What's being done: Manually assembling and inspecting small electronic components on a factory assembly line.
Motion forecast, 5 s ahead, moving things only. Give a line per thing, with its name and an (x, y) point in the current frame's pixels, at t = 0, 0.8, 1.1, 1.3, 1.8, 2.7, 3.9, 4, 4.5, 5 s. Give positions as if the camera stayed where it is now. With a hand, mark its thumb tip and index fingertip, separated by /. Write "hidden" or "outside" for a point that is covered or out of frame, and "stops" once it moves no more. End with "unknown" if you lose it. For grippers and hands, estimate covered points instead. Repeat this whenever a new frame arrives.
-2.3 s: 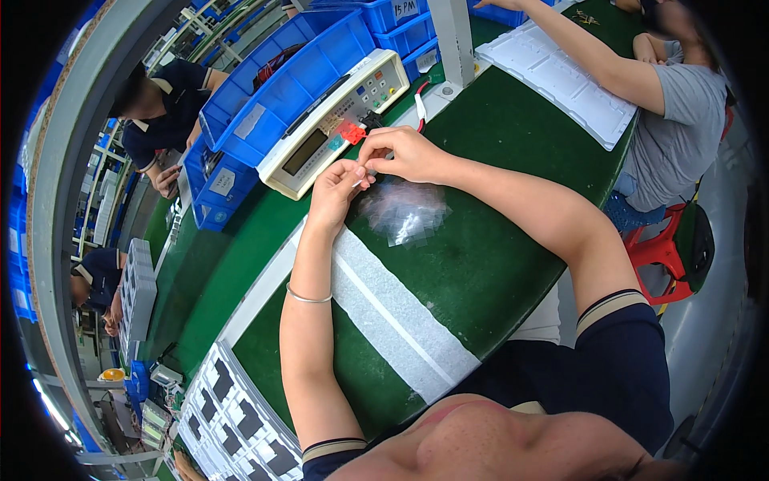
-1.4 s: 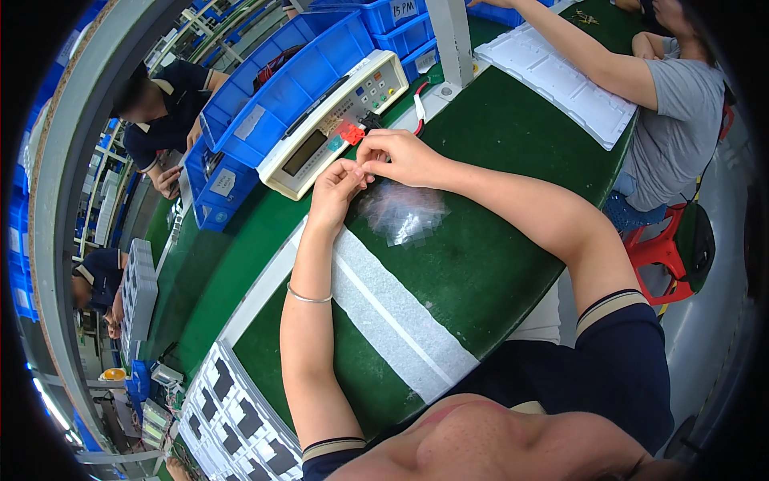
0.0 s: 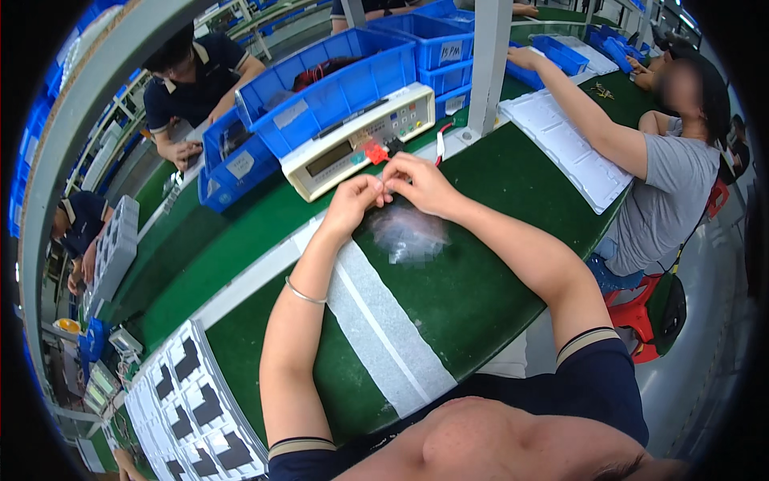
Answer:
right hand: (390, 184)/(389, 181) (385, 181)/(388, 177) (386, 180)/(387, 177) (388, 181)/(386, 180) (351, 160)/(303, 94) (386, 182)/(386, 180) (386, 183)/(387, 176) (388, 184)/(392, 181) (393, 182)/(393, 179) (592, 157)/(594, 130)

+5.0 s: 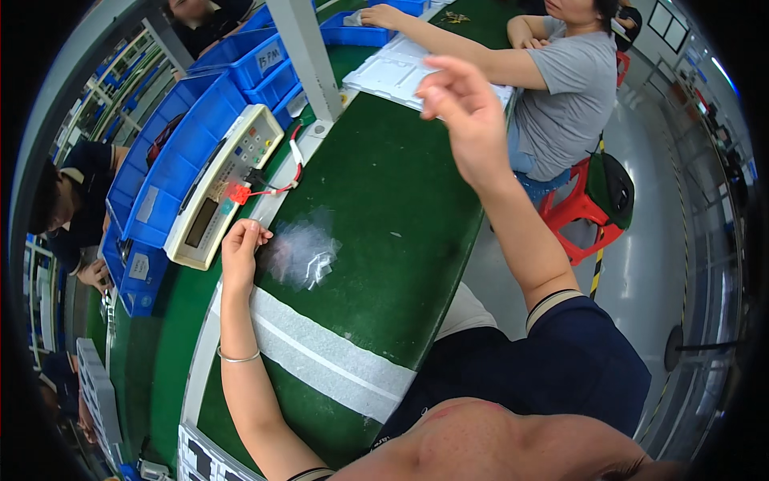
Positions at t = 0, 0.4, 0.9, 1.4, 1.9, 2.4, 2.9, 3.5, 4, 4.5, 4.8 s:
small clear plastic film strip: (260, 224) (260, 226) (262, 229) (265, 222) (270, 229) (309, 231) (278, 245) (251, 257) (237, 259) (240, 257) (242, 256)
left hand: (254, 222)/(263, 231) (250, 221)/(261, 235) (255, 223)/(265, 240) (259, 223)/(264, 232) (261, 222)/(265, 229) (328, 270)/(322, 264) (209, 325)/(207, 301) (255, 270)/(257, 269) (233, 259)/(239, 262) (233, 266)/(241, 261) (237, 261)/(249, 262)
right hand: (430, 92)/(423, 63) (484, 65)/(477, 6) (405, 162)/(409, 54) (392, 164)/(387, 64) (391, 161)/(380, 57) (329, 156)/(307, 99) (376, 59)/(377, 16) (350, 150)/(341, 150) (398, 26)/outside (233, 312)/(218, 319) (248, 250)/(236, 250)

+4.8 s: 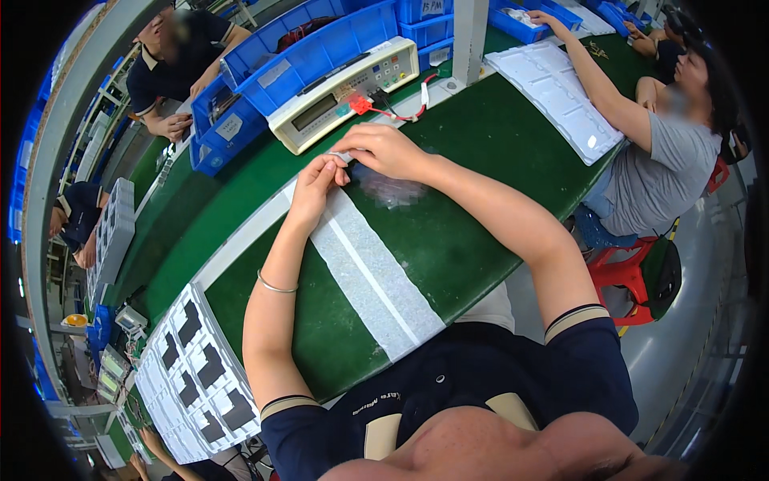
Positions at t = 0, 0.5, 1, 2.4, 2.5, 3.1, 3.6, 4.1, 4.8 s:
small clear plastic film strip: (342, 158) (346, 161) (351, 172) hidden hidden (336, 175) (339, 186) (341, 190) (343, 201)
left hand: (335, 161)/(345, 166) (339, 169)/(354, 167) (351, 180)/(360, 181) (348, 173)/(355, 176) (343, 174)/(350, 176) (333, 177)/(346, 186) (333, 184)/(352, 200) (336, 188)/(347, 211) (341, 198)/(352, 212)
right hand: (351, 155)/(340, 150) (353, 162)/(351, 154) (352, 166)/(350, 160) (349, 171)/(349, 166) (346, 172)/(346, 166) (344, 177)/(346, 168) (353, 187)/(352, 181) (355, 194)/(356, 186) (361, 204)/(361, 198)

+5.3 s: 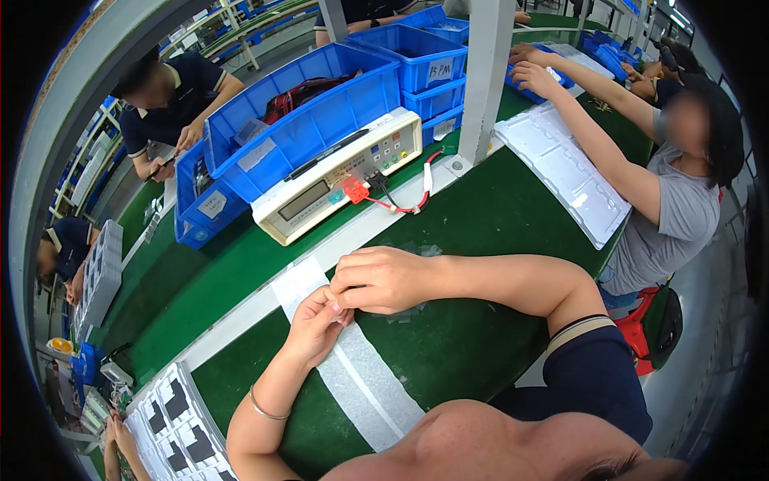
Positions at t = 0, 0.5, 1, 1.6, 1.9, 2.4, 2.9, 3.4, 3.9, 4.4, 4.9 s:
small clear plastic film strip: (335, 305) hidden hidden hidden hidden (341, 284) (344, 290) (333, 287) (350, 300) (366, 310) (367, 316)
left hand: (337, 300)/(340, 307) (333, 290)/(338, 306) (337, 297)/(335, 315) (333, 293)/(339, 309) (330, 288)/(339, 305) (329, 289)/(338, 306) (337, 291)/(337, 307) (333, 290)/(336, 301) (345, 295)/(357, 309) (363, 304)/(366, 313) (364, 311)/(368, 313)
right hand: (349, 311)/(350, 302) (319, 290)/(277, 283) (159, 319)/(111, 321) (281, 315)/(275, 306) (318, 297)/(318, 280) (339, 173)/(331, 50) (324, 272)/(320, 241) (343, 293)/(342, 282) (364, 303)/(367, 297) (379, 319)/(379, 314) (372, 314)/(376, 305)

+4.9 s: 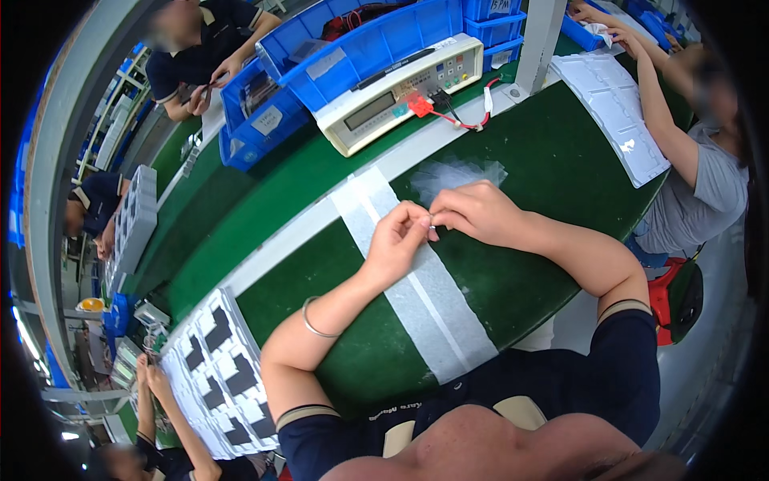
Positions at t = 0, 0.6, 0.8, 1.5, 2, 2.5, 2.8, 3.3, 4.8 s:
small clear plastic film strip: (431, 224) (430, 212) (429, 215) (430, 217) (428, 218) (426, 213) (417, 215) (427, 227) (437, 221)
left hand: (428, 218)/(431, 222) (429, 206)/(430, 210) (428, 209)/(429, 212) (422, 211)/(426, 219) (423, 211)/(426, 219) (419, 206)/(423, 221) (410, 211)/(417, 232) (426, 233)/(419, 235) (426, 210)/(421, 233)
right hand: (438, 220)/(442, 212) (431, 209)/(435, 201) (432, 208)/(434, 202) (429, 213)/(435, 205) (433, 215)/(431, 206) (434, 209)/(434, 203) (432, 221)/(433, 217) (434, 223)/(437, 219) (518, 408)/(538, 400)

